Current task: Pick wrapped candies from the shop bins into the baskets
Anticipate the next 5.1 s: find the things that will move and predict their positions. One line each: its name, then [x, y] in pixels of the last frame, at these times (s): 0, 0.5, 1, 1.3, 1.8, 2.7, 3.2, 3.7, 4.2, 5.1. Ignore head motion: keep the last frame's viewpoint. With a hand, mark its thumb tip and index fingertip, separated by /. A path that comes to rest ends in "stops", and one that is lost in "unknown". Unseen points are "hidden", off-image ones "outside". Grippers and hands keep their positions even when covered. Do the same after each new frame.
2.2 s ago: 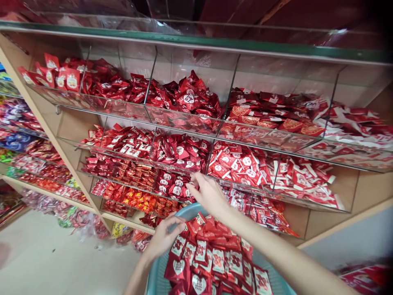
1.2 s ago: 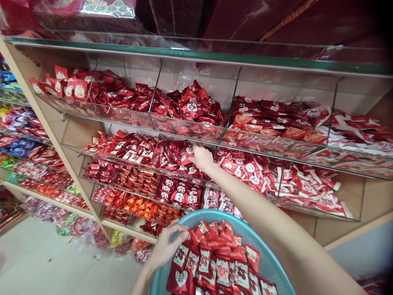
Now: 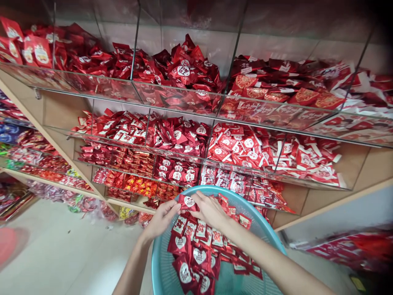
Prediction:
turquoise plastic basket of candies: [220, 256] [220, 259] [223, 258] [223, 257] [222, 252] [213, 238] [215, 240] [219, 250] [222, 257] [223, 260]
dark red heart-label candy: [188, 202] [192, 206] [203, 257] [200, 254] [199, 252] hidden hidden hidden hidden hidden
dark red heart-label candy: hidden hidden hidden hidden hidden hidden [181, 132] [184, 201] [189, 209] [213, 283]
left hand: [180, 205]/[179, 215] [181, 206]/[180, 215] [182, 205]/[184, 214] [182, 206]/[183, 214] [182, 206]/[184, 214] [181, 207]/[182, 215] [181, 207]/[182, 214] [183, 209]/[185, 208] [183, 208]/[182, 216] [184, 207]/[186, 213]
right hand: [191, 212]/[192, 202] [193, 217]/[194, 205] [210, 271]/[204, 247] [206, 268]/[204, 250] [200, 269]/[202, 247] [195, 131]/[190, 123] [185, 146]/[180, 130] [183, 193]/[185, 199] [195, 205]/[197, 212] [219, 285]/[225, 290]

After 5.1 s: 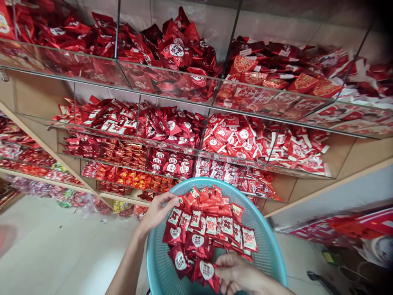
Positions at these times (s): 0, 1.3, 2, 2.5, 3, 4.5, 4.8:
turquoise plastic basket of candies: [216, 247] [215, 246] [216, 247] [214, 240] [210, 230] [214, 242] [216, 242]
dark red heart-label candy: [206, 271] [198, 257] [195, 253] [191, 243] [191, 243] [191, 243] hidden
dark red heart-label candy: hidden hidden hidden hidden hidden [199, 200] [189, 232]
right hand: [212, 270]/[218, 273] [208, 261]/[213, 261] [202, 259]/[204, 256] [194, 250]/[197, 251] [200, 242]/[205, 244] [208, 210]/[213, 214] [199, 242]/[201, 242]

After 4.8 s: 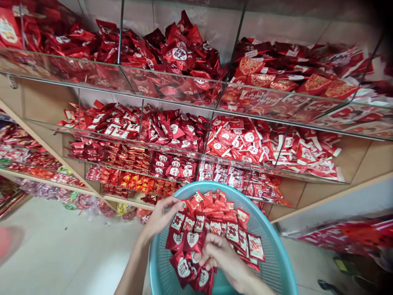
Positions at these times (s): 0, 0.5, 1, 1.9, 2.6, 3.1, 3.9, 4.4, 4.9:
turquoise plastic basket of candies: [222, 252] [221, 253] [216, 241] [206, 229] [219, 252] [220, 253] [213, 239] [206, 231] [212, 243]
dark red heart-label candy: [193, 240] [190, 264] hidden hidden hidden hidden hidden hidden hidden
dark red heart-label candy: hidden hidden hidden [164, 127] [205, 214] [181, 248] hidden hidden hidden
dark red heart-label candy: hidden hidden hidden hidden hidden hidden hidden [157, 127] [172, 147]
right hand: [204, 251]/[206, 252] [180, 275]/[187, 281] [196, 257]/[205, 266] [165, 123]/[165, 126] [214, 212]/[217, 216] [185, 249]/[192, 250] [158, 140]/[162, 143] [165, 127]/[164, 132] [183, 148]/[185, 153]

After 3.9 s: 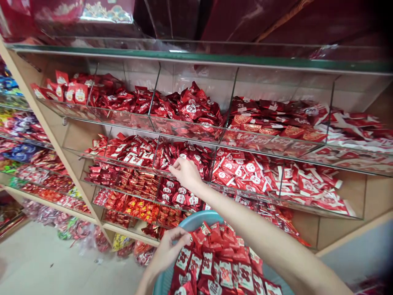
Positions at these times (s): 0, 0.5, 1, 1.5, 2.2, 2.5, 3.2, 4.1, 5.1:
turquoise plastic basket of candies: [223, 279] [216, 268] [223, 284] outside outside outside [230, 287] [230, 291] outside
dark red heart-label candy: hidden [172, 156] [185, 175] [214, 265] outside outside outside stops
dark red heart-label candy: hidden hidden hidden hidden hidden hidden hidden [182, 154] [206, 273]
right hand: [171, 168]/[175, 171] [178, 156]/[176, 160] [194, 176]/[195, 180] [225, 261]/[228, 268] outside outside [196, 209]/[198, 216] [179, 153]/[177, 155] [216, 276]/[212, 276]

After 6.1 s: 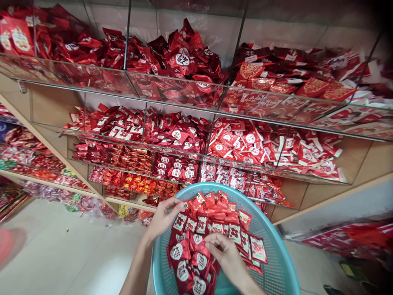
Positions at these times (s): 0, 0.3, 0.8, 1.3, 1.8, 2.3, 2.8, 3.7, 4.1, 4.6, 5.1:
turquoise plastic basket of candies: [225, 254] [222, 246] [218, 244] [215, 236] [215, 238] [222, 244] [223, 245] [225, 255] stops
dark red heart-label candy: hidden hidden hidden hidden [186, 133] [184, 200] [188, 203] [195, 212] [184, 215] [182, 217] [178, 231]
left hand: [183, 204]/[185, 209] [183, 204]/[184, 210] [183, 205]/[185, 212] [183, 204]/[184, 211] [183, 204]/[184, 212] [174, 197]/[185, 208] [181, 204]/[181, 215] [175, 198]/[182, 210] [163, 194]/[175, 206] [160, 193]/[172, 205] [159, 193]/[171, 205]
right hand: [206, 241]/[204, 244] [202, 244]/[207, 245] [188, 160]/[187, 158] [184, 125]/[185, 122] [187, 124]/[184, 125] [194, 203]/[192, 198] [196, 198]/[194, 200] [195, 200]/[196, 204] [182, 207]/[181, 208] [178, 206]/[179, 209] [171, 236]/[171, 237]

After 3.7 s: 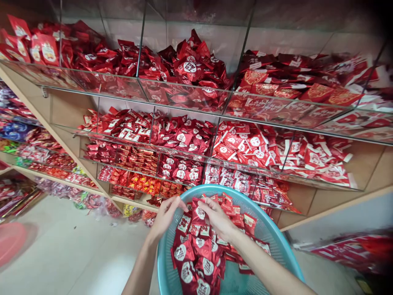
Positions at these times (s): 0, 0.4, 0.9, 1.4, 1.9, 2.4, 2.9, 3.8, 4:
turquoise plastic basket of candies: [228, 256] [229, 255] [229, 256] [229, 256] [229, 255] [227, 251] [225, 248] [230, 259] [230, 259]
dark red heart-label candy: [200, 212] [188, 216] [186, 217] [182, 231] [180, 240] stops
dark red heart-label candy: hidden hidden hidden hidden hidden hidden [187, 139] [216, 275] [214, 274]
left hand: [180, 198]/[187, 210] [169, 193]/[179, 205] stops
right hand: [199, 201]/[200, 205] [187, 207]/[185, 208] [182, 206]/[184, 209] [175, 235]/[176, 237] [174, 230]/[178, 240] [183, 165]/[184, 172] [189, 135]/[188, 135] [214, 256]/[211, 263] unknown

